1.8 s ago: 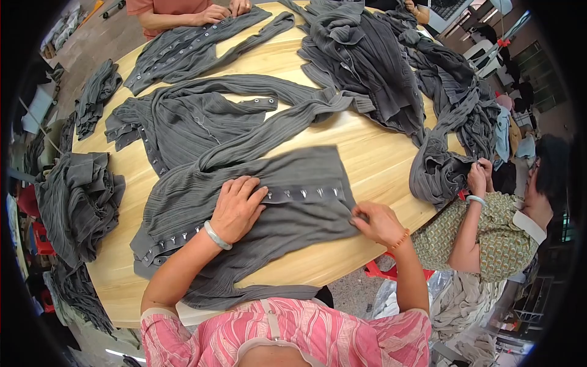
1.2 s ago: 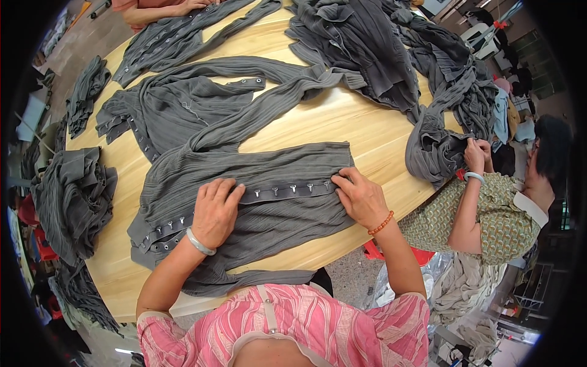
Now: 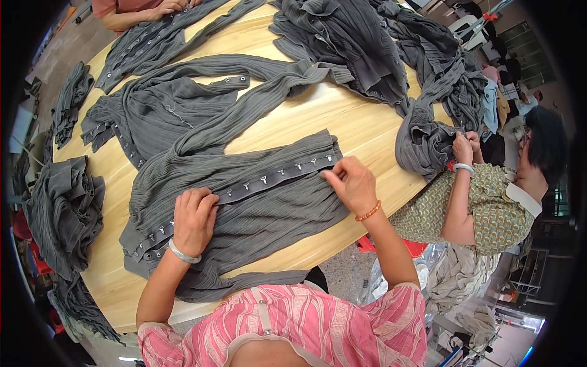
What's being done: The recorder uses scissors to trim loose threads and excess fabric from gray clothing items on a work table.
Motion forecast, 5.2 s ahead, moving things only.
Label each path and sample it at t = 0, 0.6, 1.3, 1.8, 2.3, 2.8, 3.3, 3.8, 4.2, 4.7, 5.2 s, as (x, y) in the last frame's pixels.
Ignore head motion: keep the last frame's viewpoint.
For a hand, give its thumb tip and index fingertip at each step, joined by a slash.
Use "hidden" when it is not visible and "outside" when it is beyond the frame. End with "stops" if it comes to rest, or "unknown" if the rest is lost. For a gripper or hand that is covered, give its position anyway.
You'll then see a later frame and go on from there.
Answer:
gray ribbed hook-and-eye cardigan: (234, 200) (226, 208) (219, 214) (210, 214) (194, 225) (187, 230) (197, 223) stops
left hand: (214, 210)/(216, 199) (153, 258)/(144, 247) (156, 260)/(144, 248) (151, 263)/(140, 255) (142, 264)/(130, 255) (145, 276)/(141, 271) (146, 248)/(139, 245) (138, 245)/(133, 238) (140, 245)/(135, 235) (140, 246)/(137, 238) (135, 246)/(131, 239)
right hand: (325, 173)/(337, 171) (334, 184)/(342, 185) (367, 175)/(366, 173) (352, 165)/(353, 160) (156, 259)/(152, 256) (151, 269)/(146, 264) (155, 265)/(152, 261) (152, 263)/(148, 257) (147, 254)/(147, 250) (146, 248)/(152, 248) (159, 262)/(159, 256)

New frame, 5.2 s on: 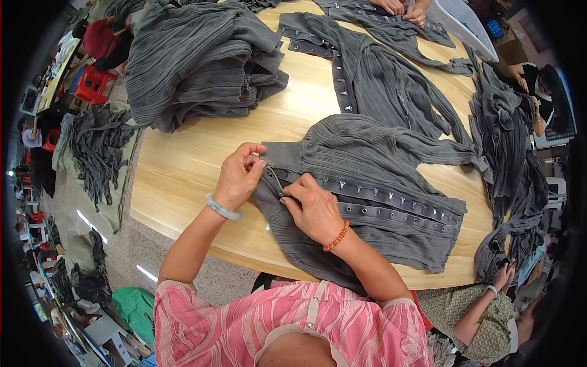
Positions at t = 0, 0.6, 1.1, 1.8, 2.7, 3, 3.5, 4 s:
left hand: (265, 164)/(265, 153) (280, 173)/(284, 167) (284, 171)/(288, 167) (283, 171)/(283, 170) (298, 179)/(300, 177) (299, 178)/(300, 178) (310, 182)/(313, 176) (313, 183)/(313, 182)
right hand: (285, 199)/(288, 193) (289, 189)/(293, 183) (292, 183)/(297, 179) (291, 182)/(298, 183) (308, 190)/(312, 187) (307, 188)/(312, 186) (320, 203)/(323, 201) (323, 191)/(328, 189)

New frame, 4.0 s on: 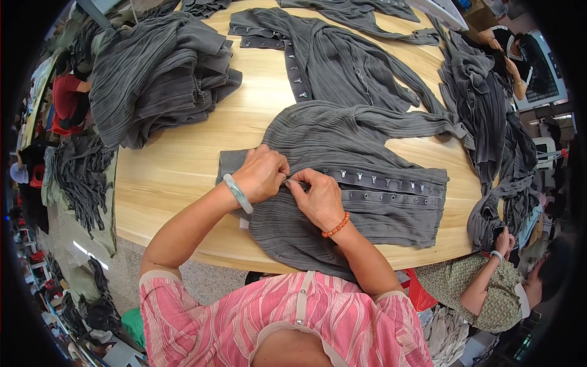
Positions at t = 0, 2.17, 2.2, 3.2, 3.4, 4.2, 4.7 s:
gray ribbed hook-and-eye cardigan: (330, 183) (336, 185) (336, 186) (338, 190) stops
left hand: (280, 175)/(281, 174) (315, 180)/(315, 178) (315, 179)/(315, 178) (332, 183)/(331, 182) (333, 182)/(329, 182) (343, 183)/(344, 181) (343, 183)/(343, 182)
right hand: (291, 181)/(296, 179) (322, 187)/(328, 184) (322, 186)/(328, 184) (338, 191)/(342, 188) (337, 189)/(341, 187) (353, 192)/(356, 189) (353, 193)/(357, 192)

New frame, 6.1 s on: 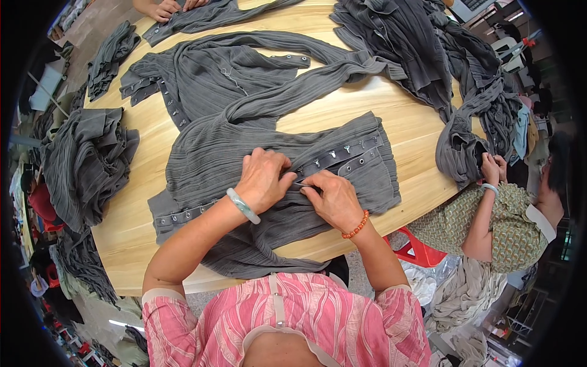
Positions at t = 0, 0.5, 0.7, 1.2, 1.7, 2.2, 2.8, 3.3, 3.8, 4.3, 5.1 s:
gray ribbed hook-and-eye cardigan: (268, 191) (270, 190) (270, 190) (272, 190) (278, 189) (282, 188) (283, 190) (285, 189) (289, 190) stops
left hand: (289, 176)/(286, 169) (296, 174)/(294, 169) (296, 174)/(295, 171) (299, 173)/(295, 169) (312, 167)/(312, 164) (324, 164)/(326, 154) (324, 162)/(327, 160) (325, 163)/(326, 162) (336, 161)/(339, 155) (341, 167)/(341, 164) (343, 167)/(343, 165)
right hand: (305, 188)/(309, 184) (304, 183)/(307, 176) (304, 181)/(309, 176) (325, 186)/(328, 181) (323, 173)/(328, 170) (342, 177)/(344, 173) (335, 169)/(340, 168) (332, 172)/(344, 173) (353, 182)/(352, 177) (356, 180)/(358, 177) (367, 184)/(370, 182)

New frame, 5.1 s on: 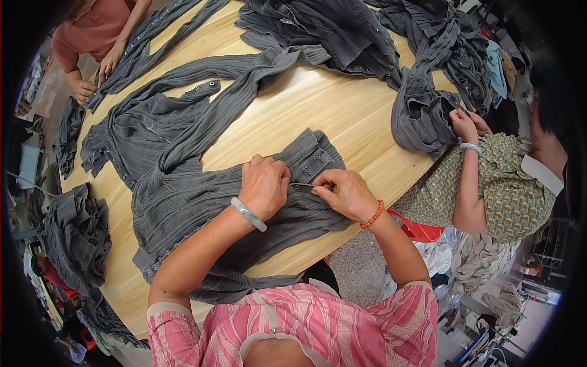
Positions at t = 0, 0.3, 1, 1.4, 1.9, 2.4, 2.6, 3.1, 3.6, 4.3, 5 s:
gray ribbed hook-and-eye cardigan: (237, 218) (237, 217) (241, 215) (245, 213) (245, 213) stops
left hand: (284, 180)/(284, 177) (302, 172)/(301, 167) (299, 176)/(300, 175) (318, 170)/(319, 166) (317, 171)/(319, 170) (316, 171)/(317, 169) (318, 174)/(319, 171) (324, 171)/(325, 165) (321, 171)/(322, 168) (320, 169)/(321, 168) (277, 156)/(282, 148)
right hand: (315, 190)/(320, 186) (315, 184)/(320, 181) (321, 184)/(326, 184) (333, 184)/(335, 178) (329, 175)/(334, 174) (328, 180)/(339, 184) (338, 188)/(345, 190) (338, 184)/(343, 181) (333, 176)/(337, 173) (327, 175)/(338, 178) (337, 160)/(345, 160)

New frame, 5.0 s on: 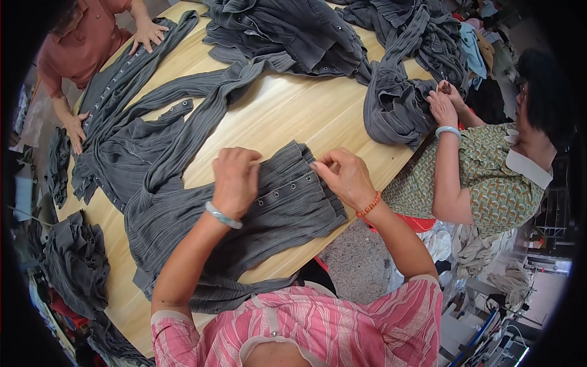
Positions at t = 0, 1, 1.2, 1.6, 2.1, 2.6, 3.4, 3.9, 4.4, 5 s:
gray ribbed hook-and-eye cardigan: (229, 221) (231, 213) (231, 212) (226, 212) (220, 215) (204, 235) (196, 240) (198, 243) (211, 227) (195, 249)
left hand: (255, 167)/(259, 159) (236, 155)/(236, 153) (230, 144)/(229, 142) (246, 183)/(242, 158) (253, 278)/(242, 246) (267, 278)/(250, 251) (197, 295)/(169, 283) (192, 294)/(168, 282) (226, 318)/(219, 307) (193, 307)/(192, 304)
right hand: (315, 165)/(324, 164) (307, 150)/(314, 152) (304, 144)/(310, 145) (334, 156)/(339, 158) (329, 203)/(336, 200) (359, 184)/(357, 173) (353, 196)/(348, 178) (339, 212)/(333, 199) (303, 273)/(298, 264) (343, 279)/(341, 257)

